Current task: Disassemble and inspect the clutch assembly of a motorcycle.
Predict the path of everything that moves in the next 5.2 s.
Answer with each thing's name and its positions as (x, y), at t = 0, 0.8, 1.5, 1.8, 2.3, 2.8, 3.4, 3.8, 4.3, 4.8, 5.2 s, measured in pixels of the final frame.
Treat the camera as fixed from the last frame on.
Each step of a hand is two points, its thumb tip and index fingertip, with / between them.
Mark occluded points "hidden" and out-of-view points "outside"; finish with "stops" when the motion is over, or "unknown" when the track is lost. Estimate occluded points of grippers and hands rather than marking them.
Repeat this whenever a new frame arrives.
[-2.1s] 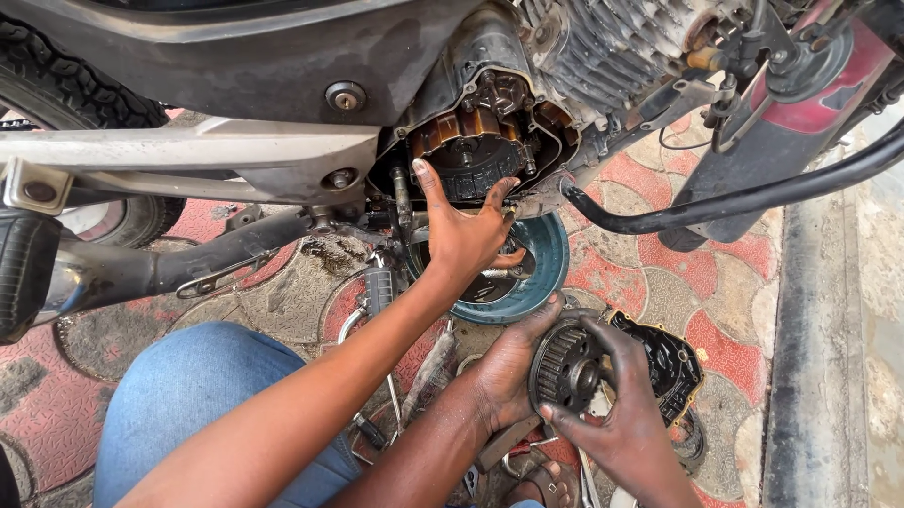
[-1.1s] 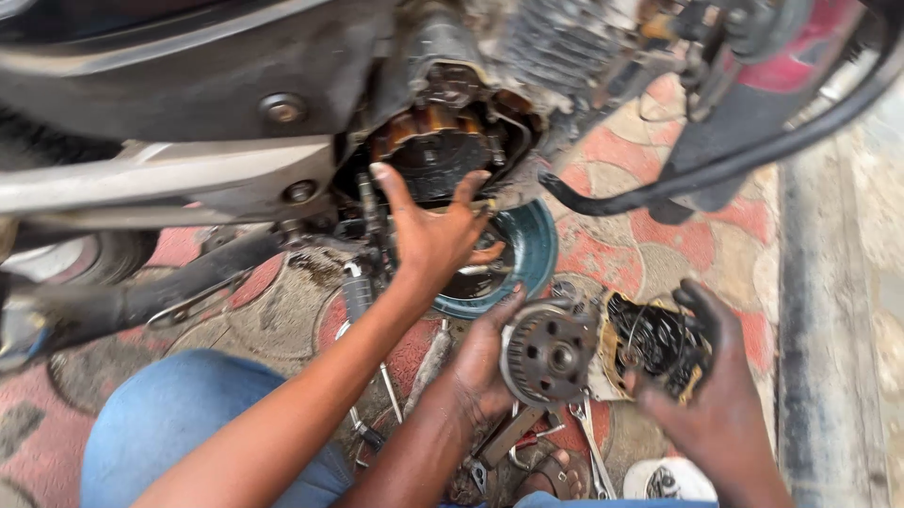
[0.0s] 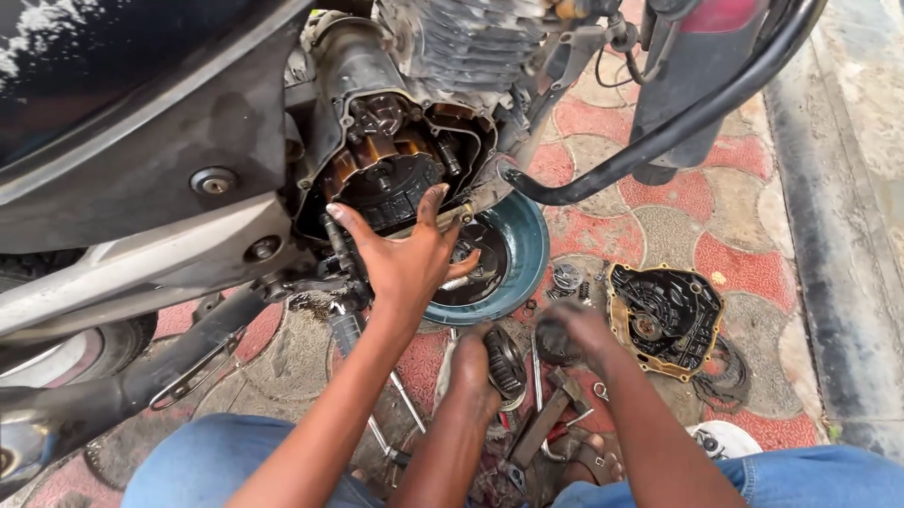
splined clutch hub: (501, 363) (503, 341) (512, 356) (530, 327) (683, 257) (663, 300) (629, 334) (610, 327) (549, 347) (575, 370) (583, 358)
clutch pressure plate with posts: (516, 389) (501, 397) (508, 384) (508, 384) (508, 384) (518, 371) (550, 334) (561, 335) (520, 360) hidden hidden
left hand: (343, 263)/(422, 174) (372, 277)/(425, 180) (411, 295)/(434, 187) (371, 260)/(423, 166) (367, 268)/(423, 169) (402, 291)/(426, 179) (379, 277)/(423, 176) (402, 284)/(427, 180) (411, 290)/(427, 180) (419, 305)/(437, 192) (414, 305)/(441, 192)
right hand: (548, 309)/(545, 308) (502, 375)/(512, 310) (509, 366)/(513, 325) (534, 324)/(533, 320) (690, 268)/(702, 235) (685, 284)/(688, 260) (632, 307)/(632, 288) (616, 313)/(604, 307) (582, 366)/(569, 305) (585, 402)/(573, 302) (580, 381)/(570, 296)

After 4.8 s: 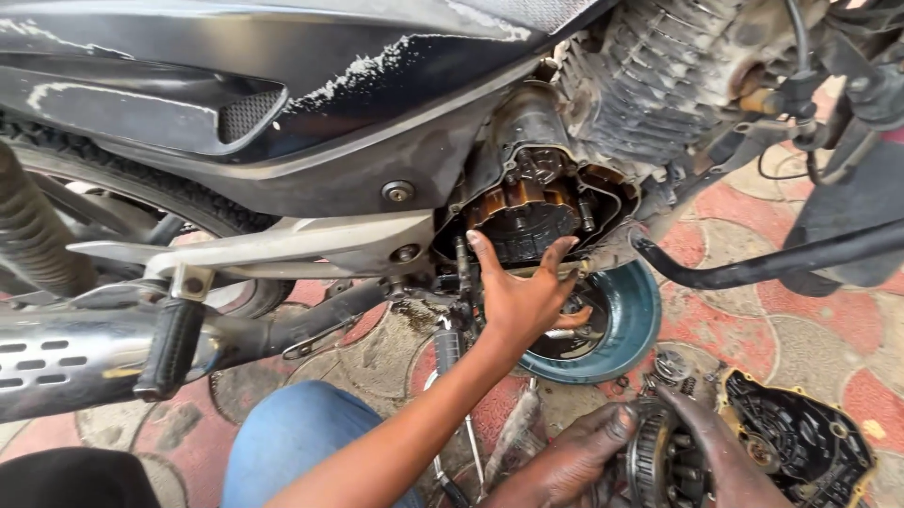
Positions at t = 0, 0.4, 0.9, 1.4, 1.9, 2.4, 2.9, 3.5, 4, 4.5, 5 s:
splined clutch hub: (661, 457) (672, 448) (647, 447) (657, 448) (684, 447) (682, 439) (671, 433) (670, 440) (669, 437) (649, 439) (629, 442)
clutch pressure plate with posts: hidden hidden hidden (616, 441) (622, 433) (634, 428) (615, 424) (607, 418) (617, 424) hidden hidden
left hand: (512, 336)/(563, 237) (508, 335)/(567, 238) (455, 258)/(553, 221) (485, 307)/(546, 221) (477, 300)/(547, 221) (486, 314)/(548, 223) (611, 414)/(640, 372) (621, 435)/(639, 376) (627, 440)/(650, 381) (461, 288)/(545, 219) (485, 308)/(545, 222)
right hand: (661, 495)/(673, 385) (659, 471)/(670, 377) outside/(664, 368) outside/(662, 367) outside/(690, 367) (654, 502)/(696, 371) (637, 499)/(710, 374) (619, 486)/(707, 378) (618, 487)/(681, 375) outside/(689, 374) (640, 479)/(674, 379)

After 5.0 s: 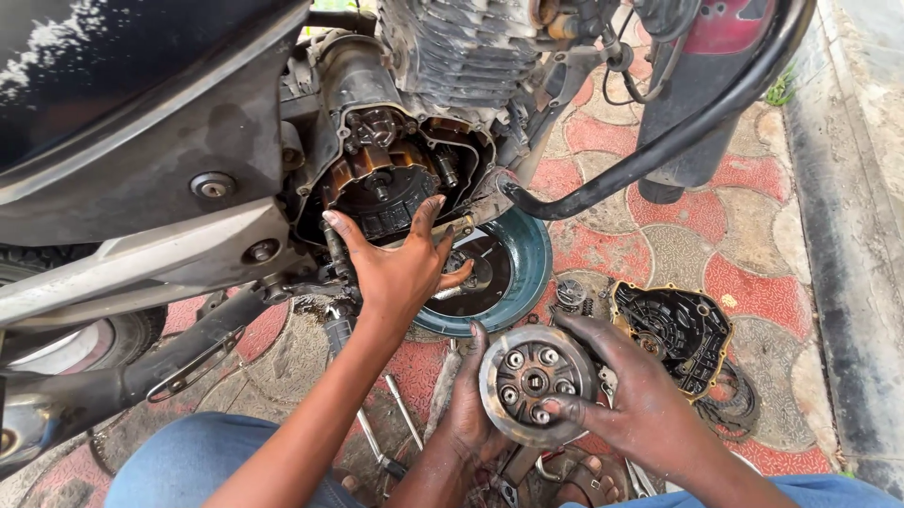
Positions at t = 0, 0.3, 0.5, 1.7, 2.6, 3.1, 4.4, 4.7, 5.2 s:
splined clutch hub: (537, 384) (534, 387) (530, 385) (521, 403) (513, 401) (526, 378) (582, 405) (591, 431) (598, 444)
left hand: (384, 292)/(416, 190) (379, 290)/(417, 191) (372, 285)/(420, 192) (375, 288)/(419, 193) (387, 315)/(412, 200) (379, 302)/(419, 196) (376, 186)/(389, 220) (407, 165)/(363, 148) (393, 185)/(356, 144)
right hand: (548, 417)/(562, 314) (550, 415)/(561, 320) (535, 449)/(554, 308) (534, 449)/(550, 379) (539, 444)/(547, 426) (566, 445)/(580, 378) (525, 422)/(527, 349) (546, 457)/(538, 354) (582, 458)/(554, 366)

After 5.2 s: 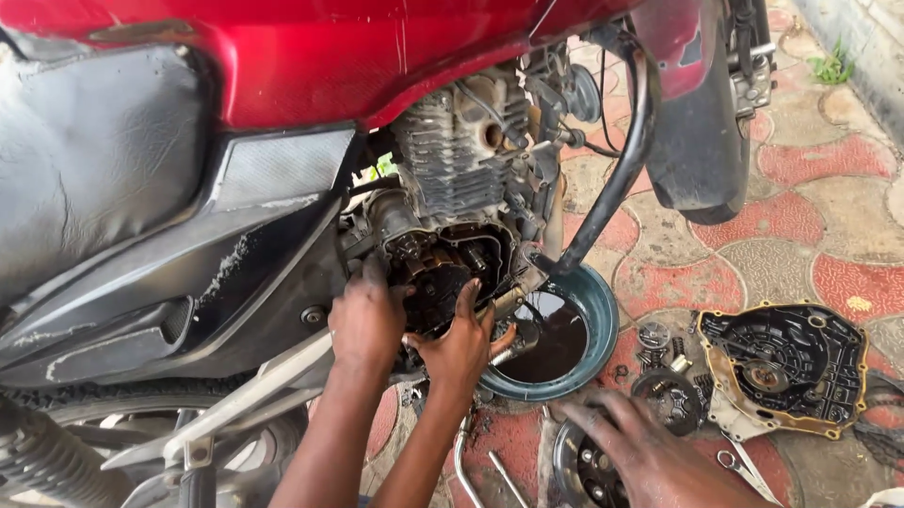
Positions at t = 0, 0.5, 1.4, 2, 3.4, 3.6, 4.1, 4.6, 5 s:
splined clutch hub: (593, 466) (563, 507) (559, 497) stops
left hand: (403, 291)/(372, 271) (401, 297)/(379, 270) (407, 298)/(378, 285) (404, 301)/(374, 287) (387, 307)/(367, 274) (386, 310)/(366, 274) (381, 311)/(365, 277) stops
right hand: (613, 485)/(565, 403) outside/(526, 481) (535, 465)/(537, 436) (492, 319)/(496, 310) (456, 314)/(462, 314) (457, 315)/(459, 316) (462, 313)/(458, 310) stops

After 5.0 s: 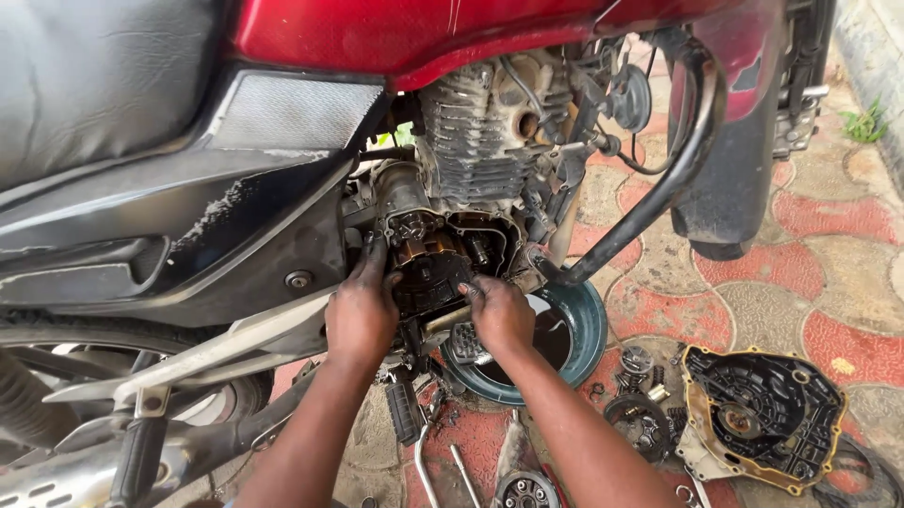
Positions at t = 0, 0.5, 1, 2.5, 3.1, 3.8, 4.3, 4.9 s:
left hand: (390, 280)/(382, 239) (402, 277)/(379, 237) (393, 276)/(382, 238) (398, 272)/(381, 236) (394, 278)/(379, 236) (404, 288)/(376, 233) (387, 301)/(381, 234) (382, 305)/(378, 234)

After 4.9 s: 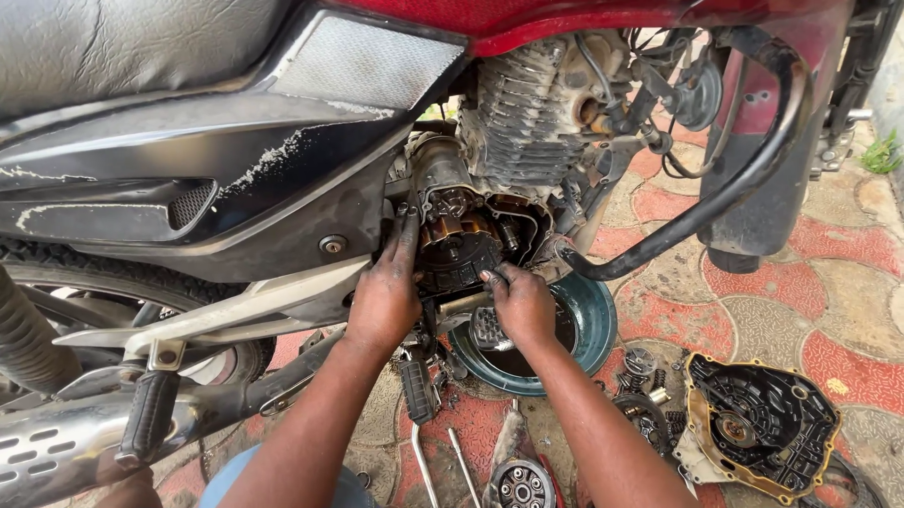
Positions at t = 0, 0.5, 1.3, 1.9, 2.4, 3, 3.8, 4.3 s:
left hand: (402, 289)/(408, 214) (426, 265)/(412, 213) (426, 253)/(417, 216) (426, 247)/(412, 213) (429, 247)/(412, 216) (429, 272)/(416, 238) (435, 250)/(444, 250) (427, 259)/(443, 261)

